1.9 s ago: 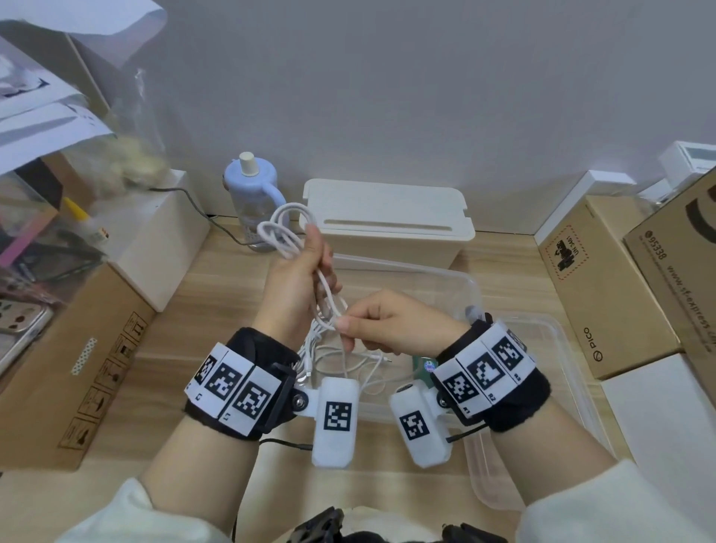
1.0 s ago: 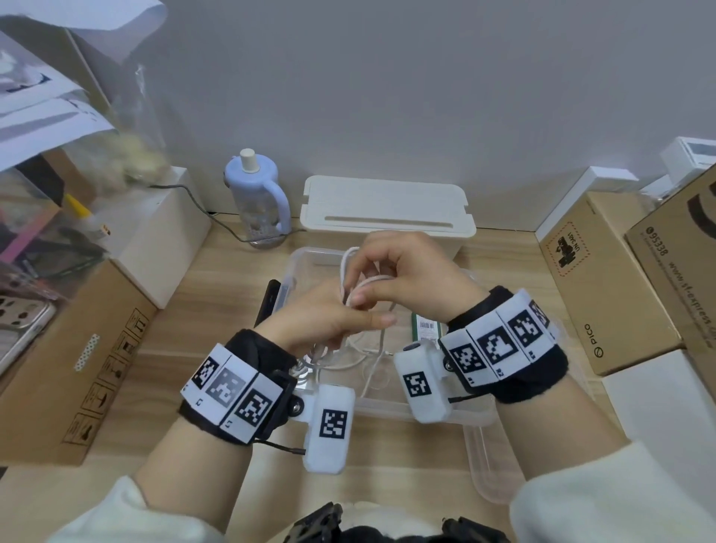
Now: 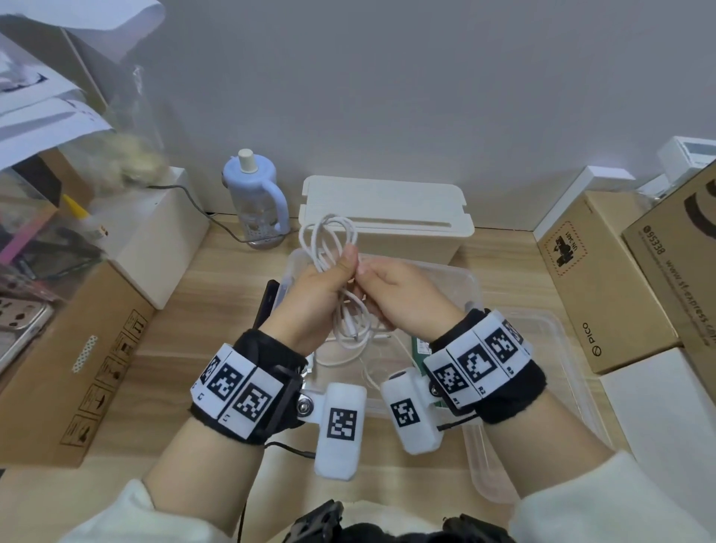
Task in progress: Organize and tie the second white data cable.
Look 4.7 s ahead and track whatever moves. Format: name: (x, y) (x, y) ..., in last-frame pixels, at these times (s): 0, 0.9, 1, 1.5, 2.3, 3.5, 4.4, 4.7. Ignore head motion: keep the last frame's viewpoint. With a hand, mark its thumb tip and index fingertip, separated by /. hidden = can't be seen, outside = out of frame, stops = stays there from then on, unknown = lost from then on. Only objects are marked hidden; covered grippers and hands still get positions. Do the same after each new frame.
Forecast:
white data cable: (341, 280) (266, 254) (283, 260) (335, 294) (322, 286) (313, 271) (333, 292) (330, 295)
left hand: (355, 245)/(385, 278) (269, 205)/(278, 223) (302, 221)/(297, 236) (377, 271)/(374, 294) (363, 277)/(355, 289) (333, 254)/(333, 247) (359, 270)/(371, 276) (351, 248)/(352, 294)
right hand: (352, 261)/(360, 300) (386, 296)/(386, 312) (363, 292)/(371, 302) (350, 268)/(343, 276) (350, 256)/(355, 258) (337, 277)/(353, 302) (340, 285)/(347, 289) (338, 287)/(373, 293)

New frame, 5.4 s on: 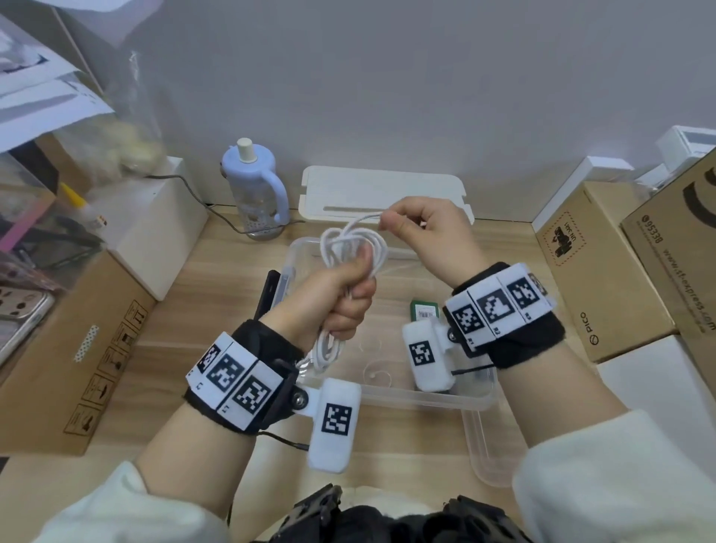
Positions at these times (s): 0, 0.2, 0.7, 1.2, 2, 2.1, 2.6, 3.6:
white data cable: (341, 280) (308, 264) (288, 253) (342, 291) (353, 278) (362, 273) (308, 248) (301, 265)
small white cable tie: (378, 374) (378, 374) (378, 374) (378, 374) (378, 374) (378, 374) (378, 374) (337, 260)
left hand: (368, 241)/(357, 291) (308, 206)/(321, 256) (296, 210)/(305, 231) (386, 294)/(383, 286) (376, 298)/(377, 285) (391, 305)/(390, 295) (320, 229)/(326, 247) (315, 254)/(322, 266)
right hand: (379, 212)/(373, 224) (379, 256)/(369, 272) (342, 308)/(354, 335) (365, 279)/(357, 282) (324, 285)/(326, 244) (332, 258)/(342, 233) (348, 302)/(348, 287) (354, 265)/(362, 262)

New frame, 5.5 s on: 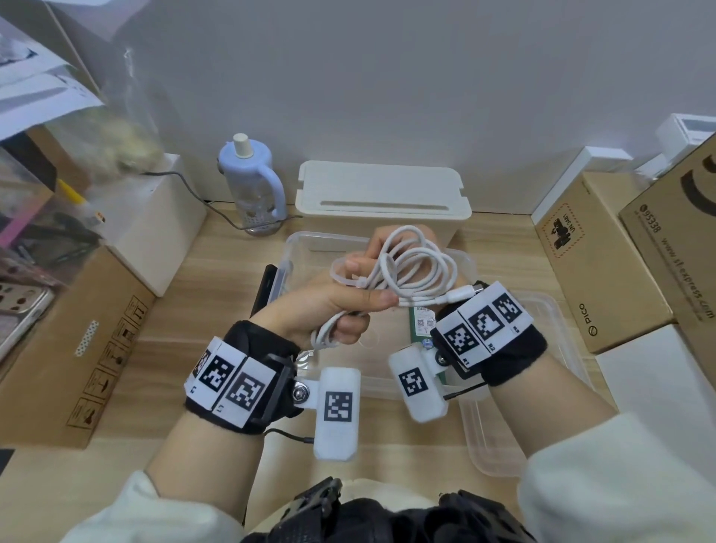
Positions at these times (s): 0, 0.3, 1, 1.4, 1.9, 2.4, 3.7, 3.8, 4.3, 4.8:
white data cable: (386, 282) (359, 249) (328, 235) (333, 243) (340, 236) (339, 232) (342, 227) (342, 225) (344, 225) (353, 231)
small white cable tie: (347, 273) (342, 258) (336, 240) (351, 238) (342, 228) (356, 240) (351, 220) (349, 217) (347, 217) (357, 227)
left hand: (407, 309)/(398, 282) (379, 258)/(382, 238) (332, 229)/(343, 232) (353, 252)/(343, 215) (358, 226)/(363, 221) (343, 214)/(349, 230) (330, 207)/(345, 230) (327, 205)/(344, 227) (331, 202)/(347, 224) (346, 209)/(354, 237)

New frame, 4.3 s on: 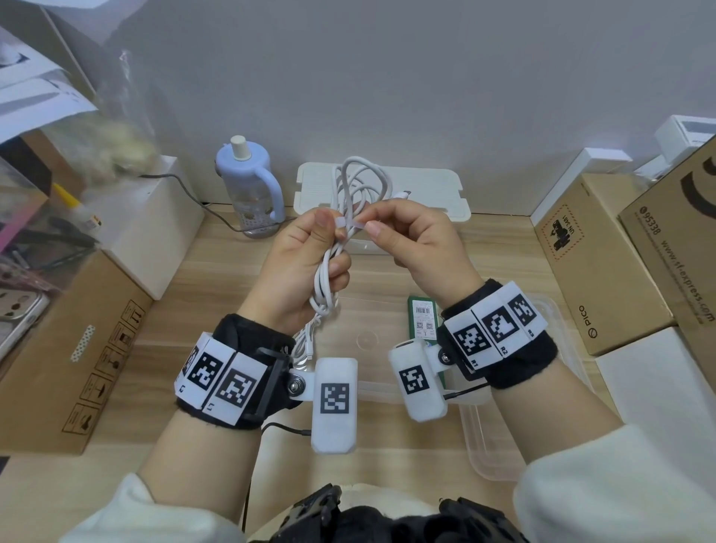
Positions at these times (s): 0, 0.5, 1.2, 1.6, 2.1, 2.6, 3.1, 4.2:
white data cable: (342, 230) (351, 236) (344, 227) (347, 230) (347, 234) (330, 238) (328, 244) (340, 240)
left hand: (328, 207)/(345, 229) (344, 214)/(352, 242) (330, 202)/(344, 228) (341, 206)/(347, 236) (351, 243)/(360, 241) (344, 228)/(337, 244) (346, 231)/(345, 244) (365, 239)/(360, 253)
right hand: (366, 224)/(355, 211) (366, 225)/(361, 224) (364, 221)/(360, 219) (364, 224)/(361, 224) (326, 243)/(363, 226) (358, 210)/(369, 248) (365, 193)/(356, 222) (346, 226)/(348, 270)

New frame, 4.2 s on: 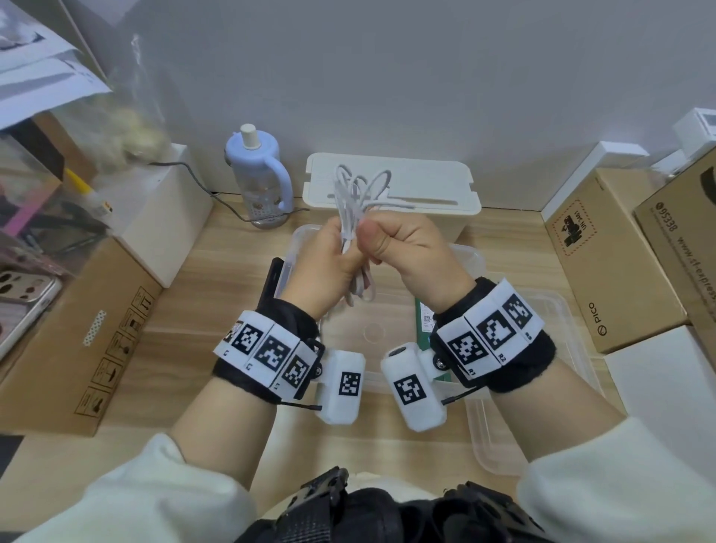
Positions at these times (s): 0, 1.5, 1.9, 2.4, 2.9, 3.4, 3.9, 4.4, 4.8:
white data cable: (352, 230) (373, 210) (362, 197) (374, 200) (373, 203) (373, 210) (376, 208) (379, 199) (389, 223)
left hand: (377, 229)/(372, 243) (386, 223)/(398, 219) (368, 207)/(379, 202) (379, 225)/(377, 202) (379, 224)/(368, 208) (379, 230)/(368, 213) (382, 228)/(376, 201) (369, 218)/(376, 197) (366, 221)/(359, 218)
right hand: (360, 214)/(362, 259) (374, 202)/(368, 190) (388, 183)/(387, 199) (384, 204)/(393, 204) (393, 210)/(395, 213) (391, 218)/(391, 219) (372, 221)/(389, 212) (376, 202)/(431, 148) (360, 233)/(373, 221)

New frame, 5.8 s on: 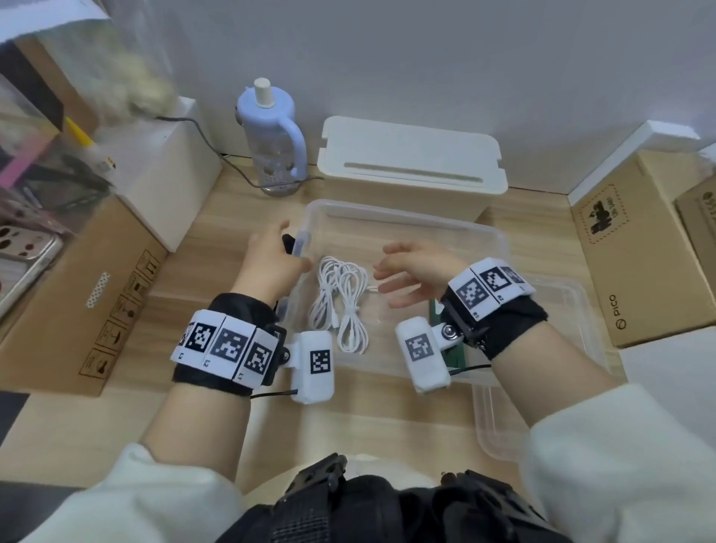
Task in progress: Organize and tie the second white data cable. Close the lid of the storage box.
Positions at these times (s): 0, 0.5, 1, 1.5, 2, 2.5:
clear plastic box lid: (540, 364) (540, 364) (561, 362) (513, 248) (405, 272) (402, 280)
left hand: (312, 258)/(287, 216) (473, 396)/(479, 377) (475, 383)/(470, 383) (351, 173)/(406, 204) (311, 268)/(309, 251) (307, 280)/(285, 247)
right hand: (374, 270)/(378, 256) (580, 360)/(597, 347) (613, 377)/(626, 384) (577, 303)/(552, 286) (454, 318)/(464, 307) (491, 300)/(512, 273)

